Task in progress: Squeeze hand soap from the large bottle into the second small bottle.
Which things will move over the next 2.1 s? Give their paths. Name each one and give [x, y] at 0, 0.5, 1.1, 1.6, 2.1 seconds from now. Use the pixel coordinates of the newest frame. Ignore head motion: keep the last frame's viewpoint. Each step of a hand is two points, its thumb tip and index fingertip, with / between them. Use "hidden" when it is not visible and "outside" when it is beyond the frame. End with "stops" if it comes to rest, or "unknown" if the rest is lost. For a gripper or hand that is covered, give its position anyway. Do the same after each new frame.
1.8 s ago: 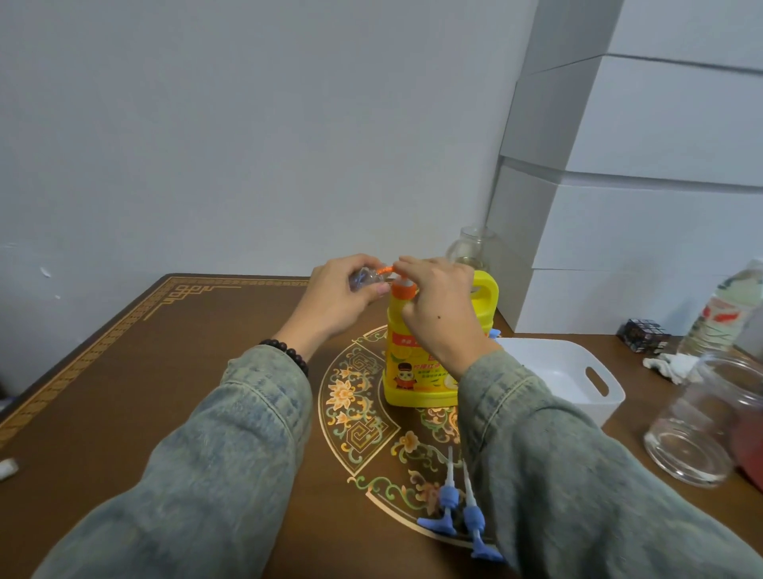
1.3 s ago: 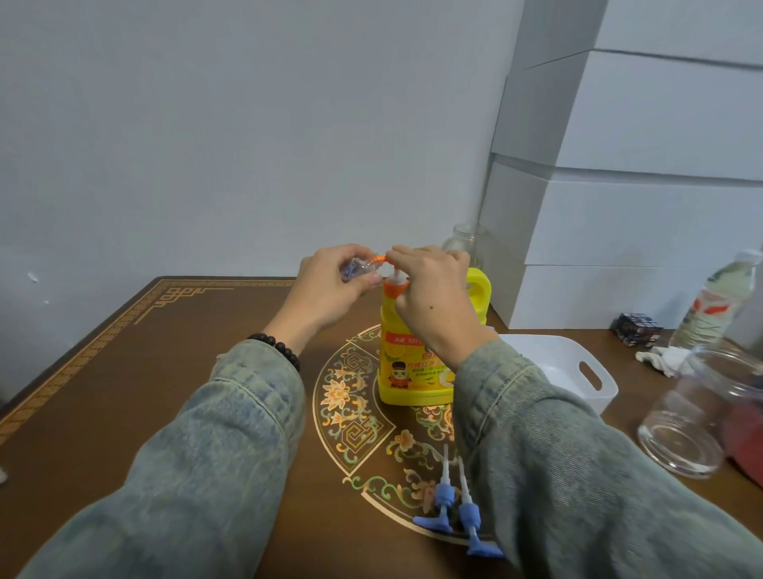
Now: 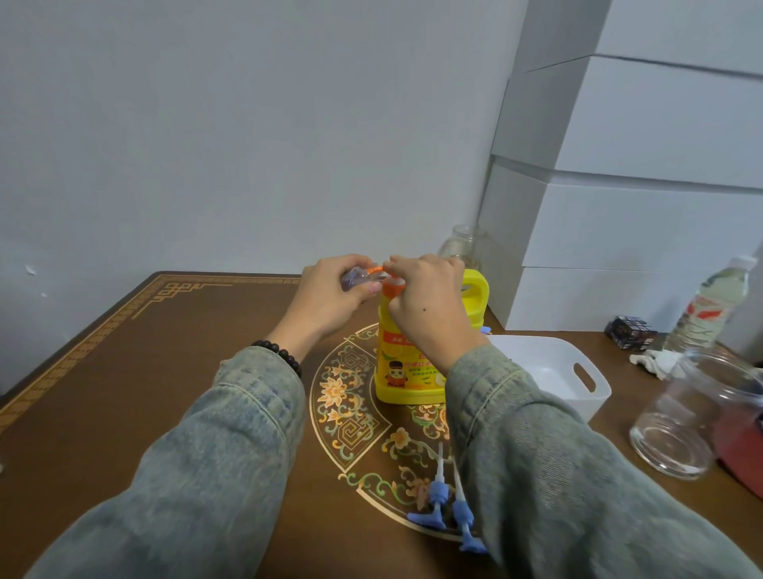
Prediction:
small clear plastic bottle: [355, 278] [355, 271] [353, 271] [355, 287] [359, 331]
left hand: [380, 283]/[377, 265] [379, 277]/[376, 258] [379, 276]/[371, 260] [373, 278]/[368, 264] [368, 321]/[368, 300]
right hand: [403, 289]/[389, 277] [402, 287]/[389, 276] [402, 293]/[385, 270] [400, 287]/[387, 254] [417, 338]/[392, 293]

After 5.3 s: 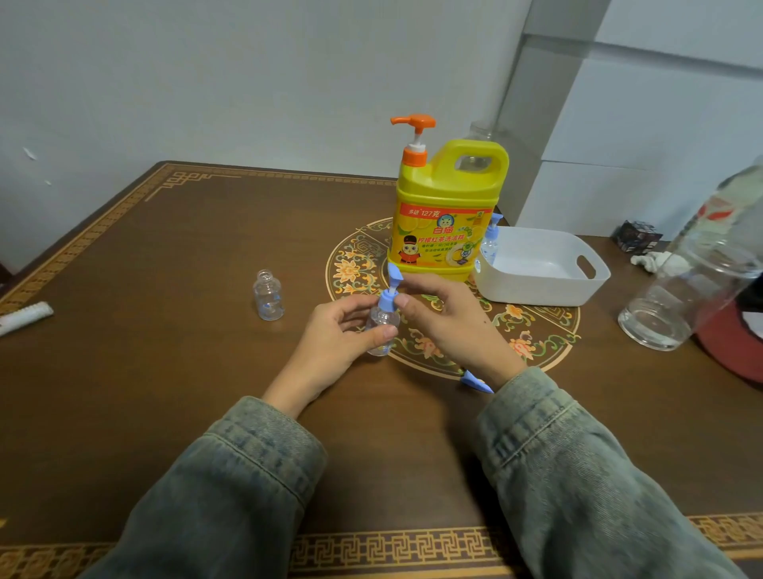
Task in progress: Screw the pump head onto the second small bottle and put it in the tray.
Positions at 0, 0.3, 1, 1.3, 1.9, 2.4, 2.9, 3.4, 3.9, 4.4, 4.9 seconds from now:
small clear plastic bottle: [383, 331] [383, 332] [383, 334] [383, 335] [384, 336] [386, 338] [388, 342] [392, 348] [390, 340] stops
left hand: [393, 333]/[386, 301] [394, 335]/[390, 304] [396, 333]/[387, 304] [395, 335]/[385, 307] [395, 337]/[391, 302] [391, 332]/[398, 307] [393, 333]/[401, 316] [396, 332]/[409, 320] [390, 320]/[404, 303] [397, 332]/[410, 325] [399, 331]/[405, 318]
right hand: [397, 296]/[390, 279] [397, 296]/[387, 283] [395, 302]/[391, 299] [385, 305]/[389, 293] [394, 305]/[392, 288] [399, 300]/[389, 295] [394, 300]/[381, 299] [392, 305]/[377, 310] [399, 288]/[375, 296] stops

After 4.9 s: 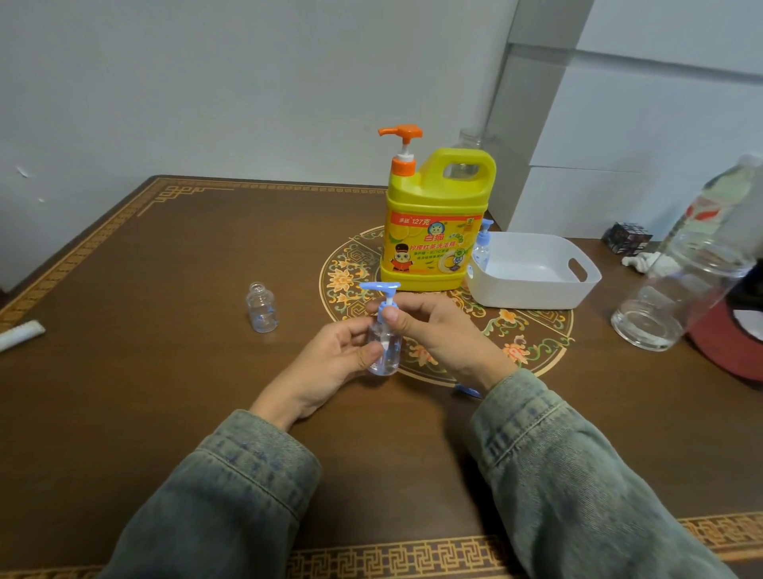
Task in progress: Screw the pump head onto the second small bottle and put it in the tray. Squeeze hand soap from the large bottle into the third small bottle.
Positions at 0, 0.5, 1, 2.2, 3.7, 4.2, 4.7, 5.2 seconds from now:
small clear plastic bottle: [384, 349] [384, 345] [412, 311] [507, 256] hidden [515, 225] stops
small clear plastic bottle: [261, 309] [261, 309] [261, 309] [261, 309] [360, 160] [371, 153] [368, 148] [370, 157]
blue pump head with tube: [386, 307] [388, 305] [421, 271] [511, 235] [515, 215] stops
left hand: [391, 340]/[398, 327] [387, 344]/[394, 325] [386, 314]/[384, 288] [394, 313]/[398, 299] [379, 166]/[363, 140] [379, 156]/[372, 132] [380, 153]/[375, 129] [380, 158]/[375, 138]
right hand: [384, 311]/[369, 310] [384, 306]/[374, 311] [415, 276]/[412, 291] [507, 238]/[509, 236] [418, 161]/[399, 120] [414, 168]/[393, 140] [412, 160]/[395, 146] [413, 169]/[392, 149]

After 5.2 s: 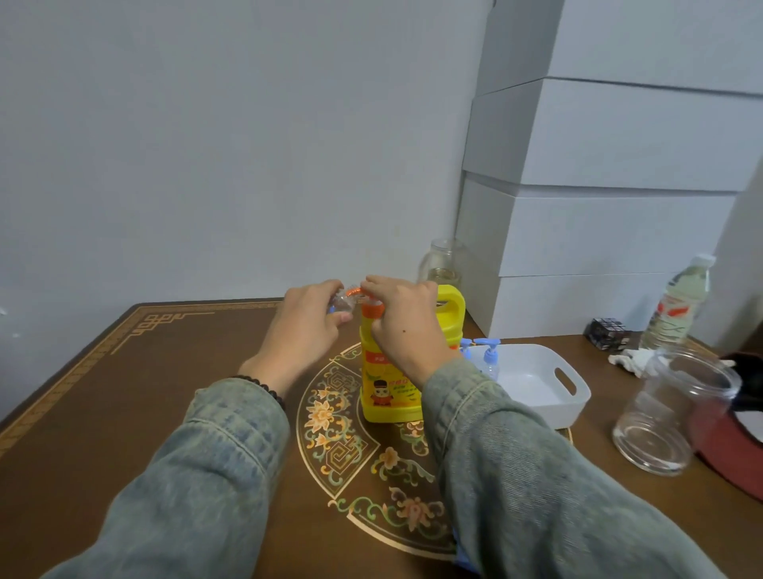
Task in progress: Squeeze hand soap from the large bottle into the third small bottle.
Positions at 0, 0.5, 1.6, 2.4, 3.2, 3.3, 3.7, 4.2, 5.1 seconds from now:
right hand: [383, 316]/[360, 297] [379, 296]/[364, 285] [381, 316]/[366, 300] [381, 304]/[366, 297] [383, 308]/[365, 298] [384, 315]/[366, 304] [383, 307]/[366, 302] stops

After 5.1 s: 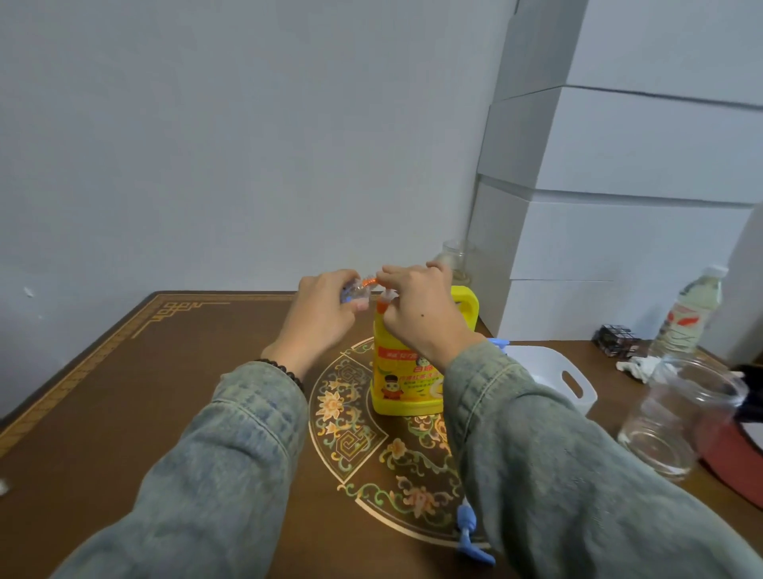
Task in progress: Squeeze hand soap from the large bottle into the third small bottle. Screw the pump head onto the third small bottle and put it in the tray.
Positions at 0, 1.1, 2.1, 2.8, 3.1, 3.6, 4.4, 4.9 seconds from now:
small clear plastic bottle: [354, 291] [355, 300] [345, 312] [368, 485] [380, 495] [372, 497] [382, 507] [379, 508]
blue pump head with tube: [466, 518] [466, 518] [466, 518] [466, 518] [465, 524] [451, 434] [397, 450] [386, 470]
left hand: [367, 298]/[361, 278] [365, 309]/[361, 290] [356, 315]/[349, 292] [378, 497]/[372, 454] [392, 506]/[386, 463] [382, 511]/[375, 465] [392, 525]/[382, 470] [388, 521]/[386, 469]
right hand: [393, 300]/[379, 291] [396, 311]/[384, 310] [414, 321]/[393, 274] [482, 514]/[441, 494] [463, 530]/[441, 502] [455, 444]/[444, 424] [398, 448]/[395, 430] [387, 471]/[382, 457]

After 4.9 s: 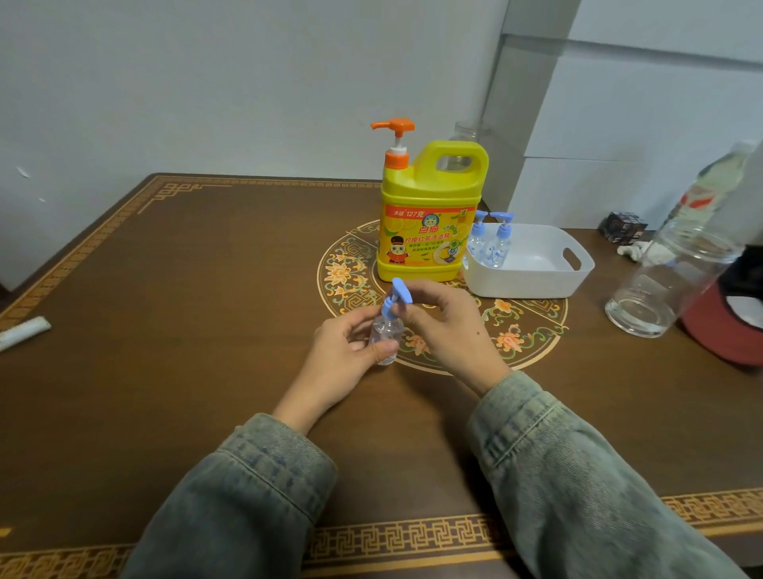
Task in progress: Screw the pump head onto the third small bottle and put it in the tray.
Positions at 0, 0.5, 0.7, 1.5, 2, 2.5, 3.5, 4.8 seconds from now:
left hand: [393, 348]/[392, 308] [394, 348]/[391, 308] [394, 348]/[391, 307] [395, 348]/[396, 310] [394, 348]/[393, 312] [389, 346]/[391, 310] [394, 352]/[396, 323] [399, 348]/[404, 320]

